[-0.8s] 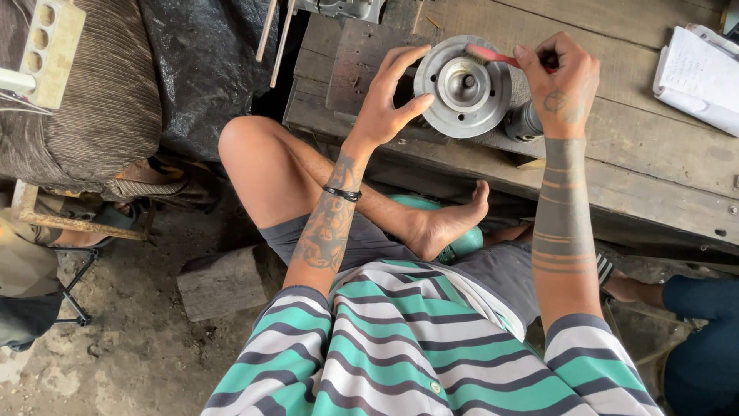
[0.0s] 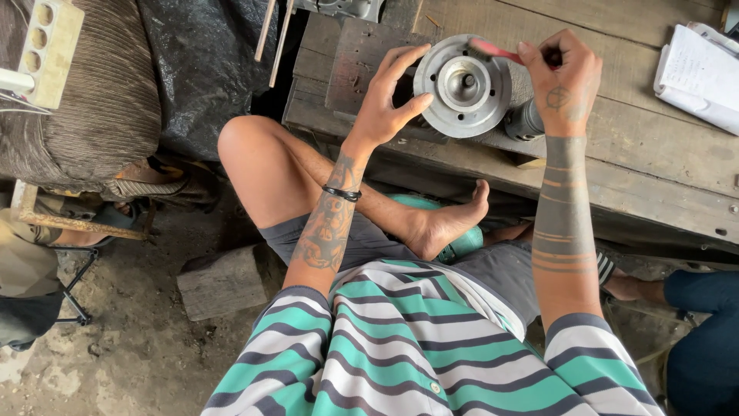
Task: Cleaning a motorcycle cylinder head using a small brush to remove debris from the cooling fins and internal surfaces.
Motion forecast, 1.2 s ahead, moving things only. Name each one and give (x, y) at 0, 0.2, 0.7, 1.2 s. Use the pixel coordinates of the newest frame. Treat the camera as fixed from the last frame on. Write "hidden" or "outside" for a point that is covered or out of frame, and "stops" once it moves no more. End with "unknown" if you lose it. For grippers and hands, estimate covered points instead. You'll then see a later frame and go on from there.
small red-handled brush: (500, 52) (505, 46) (499, 52) (510, 41)

